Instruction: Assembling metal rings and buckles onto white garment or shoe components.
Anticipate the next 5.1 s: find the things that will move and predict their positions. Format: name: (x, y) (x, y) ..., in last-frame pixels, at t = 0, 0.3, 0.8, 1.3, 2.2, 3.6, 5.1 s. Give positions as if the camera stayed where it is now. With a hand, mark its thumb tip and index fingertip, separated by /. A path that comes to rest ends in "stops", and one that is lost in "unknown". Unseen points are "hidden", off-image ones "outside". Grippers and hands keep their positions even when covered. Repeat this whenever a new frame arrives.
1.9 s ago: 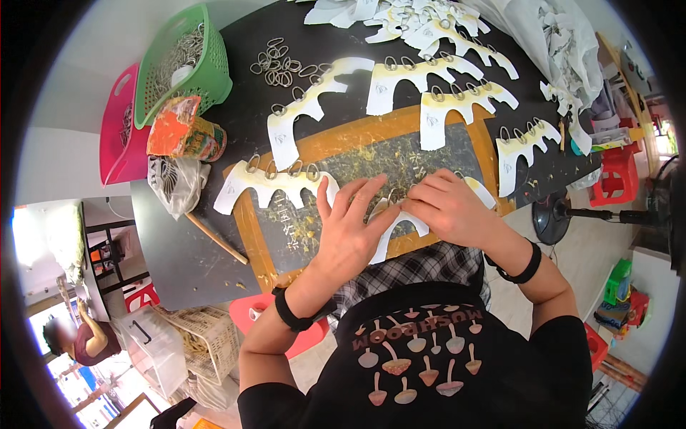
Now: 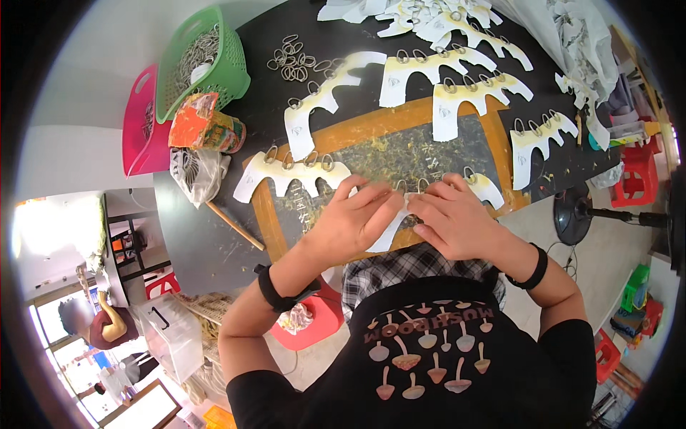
white arched shoe piece with metal rings: (413, 206) (414, 206) (413, 212) (412, 209) (418, 207) (409, 211) (404, 220)
left hand: (387, 215)/(397, 201) (384, 225)/(377, 202) (397, 215)/(408, 190) (385, 199)/(394, 190) (388, 225)/(408, 209) (386, 212)/(396, 197) (394, 216)/(407, 194)
right hand: (419, 228)/(407, 205) (421, 215)/(409, 189) (428, 215)/(414, 190) (420, 217)/(414, 210) (423, 222)/(415, 209) (415, 219)/(411, 208) (415, 219)/(410, 213)

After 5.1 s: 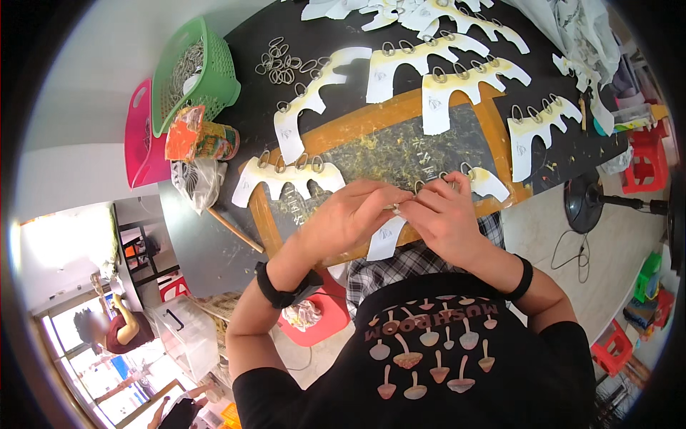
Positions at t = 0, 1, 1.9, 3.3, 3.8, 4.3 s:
white arched shoe piece with metal rings: (399, 218) (405, 206) (407, 205) (404, 205) (401, 210) (404, 212)
left hand: (389, 214)/(398, 192) (370, 180)/(358, 148) (378, 225)/(399, 210) (373, 235)/(384, 222) (373, 232)/(372, 216) (385, 230)/(383, 203)
right hand: (411, 216)/(405, 210) (415, 226)/(403, 214) (415, 228)/(400, 217) (411, 226)/(393, 203) (418, 227)/(400, 211) (417, 219)/(405, 204)

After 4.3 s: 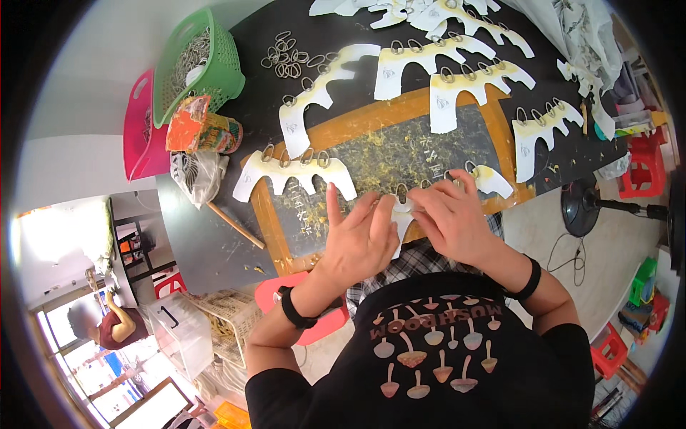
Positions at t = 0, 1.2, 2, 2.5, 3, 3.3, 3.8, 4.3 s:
white arched shoe piece with metal rings: (409, 209) (421, 213) (419, 235) (411, 272) (411, 261) (345, 290) (361, 220) (362, 198)
left hand: (390, 227)/(390, 199) (394, 240)/(399, 211) (398, 222)/(388, 227) (391, 249)/(409, 260) (405, 260)/(409, 262) (263, 283)/(294, 239) (347, 228)/(322, 193) (230, 236)/(282, 193)
right hand: (423, 217)/(412, 202) (423, 201)/(425, 192) (418, 224)/(413, 208) (426, 266)/(430, 260) (417, 247)/(419, 249) (398, 217)/(397, 224) (357, 201)/(351, 205) (359, 189)/(363, 195)

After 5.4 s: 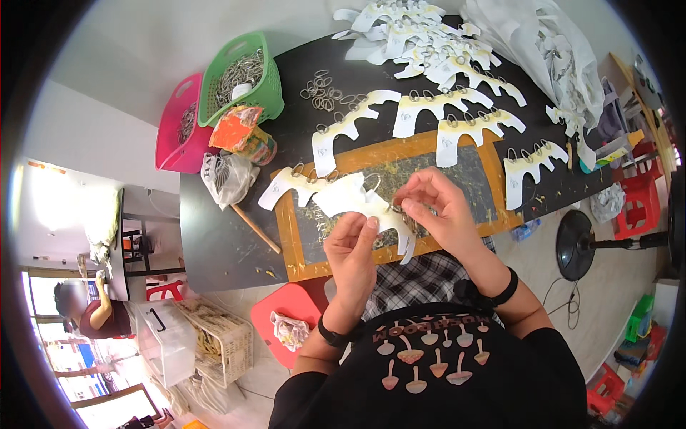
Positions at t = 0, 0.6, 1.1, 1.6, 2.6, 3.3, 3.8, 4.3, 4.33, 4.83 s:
white arched shoe piece with metal rings: (373, 206) (373, 208) (393, 211) (405, 231) (411, 237) stops
left hand: (372, 222)/(369, 215) (374, 224)/(366, 213) (379, 253)/(374, 212) (377, 256)/(346, 240) (399, 237)/(405, 233) (399, 241)/(410, 232) (400, 243)/(409, 232) (398, 246)/(411, 230) (398, 247)/(410, 231) (397, 236)/(408, 222)
right hand: (406, 205)/(406, 192) (399, 202)/(396, 198) (414, 214)/(417, 210) (416, 226)/(412, 222) (425, 232)/(414, 224) (427, 227)/(419, 220) (435, 233)/(426, 226) (429, 241)/(422, 227) (428, 241)/(421, 227) (427, 236)/(416, 214)

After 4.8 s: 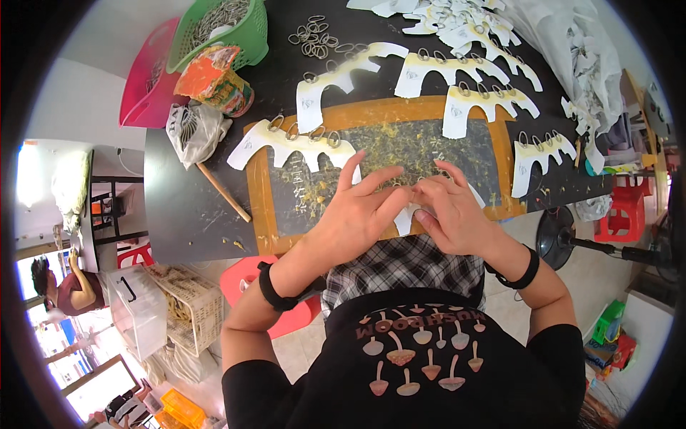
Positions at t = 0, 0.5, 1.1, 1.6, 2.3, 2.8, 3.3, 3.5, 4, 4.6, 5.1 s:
white arched shoe piece with metal rings: (406, 212) (401, 212) (404, 211) (402, 214) (412, 217) (408, 232) (408, 235) (395, 223) (379, 189) (379, 198) (391, 209)
left hand: (388, 210)/(403, 196) (374, 211)/(384, 205) (379, 214)/(395, 204) (378, 229)/(390, 213) (388, 215)/(390, 199) (371, 216)/(368, 214) (401, 218)/(406, 225) (394, 220)/(400, 225) (400, 214)/(400, 195) (391, 203)/(372, 168) (383, 219)/(377, 180)
right hand: (421, 212)/(414, 188) (421, 214)/(414, 191) (414, 207)/(409, 192) (419, 222)/(416, 214) (414, 222)/(421, 211) (429, 239)/(433, 239) (419, 234)/(418, 233) (421, 221)/(418, 234) (426, 192)/(416, 189) (414, 201)/(417, 188) (421, 202)/(423, 196)

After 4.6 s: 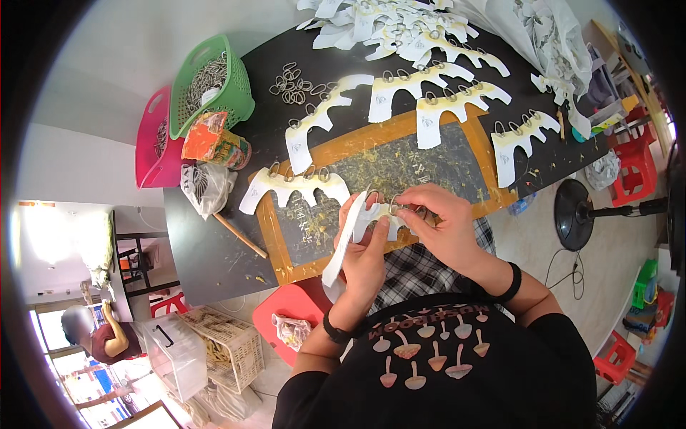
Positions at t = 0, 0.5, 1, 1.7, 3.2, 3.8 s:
white arched shoe piece with metal rings: (372, 218) (382, 226) (406, 225) (399, 220) (406, 225) (407, 226)
left hand: (385, 221)/(362, 193) (375, 235)/(367, 203) (397, 228)/(391, 201) (400, 229)/(405, 222) (396, 219)/(406, 198) (394, 219)/(403, 206)
right hand: (402, 215)/(402, 202) (408, 213)/(408, 208) (413, 216)/(410, 212) (424, 215)/(415, 209) (429, 225)/(422, 210) (428, 234)/(412, 220)

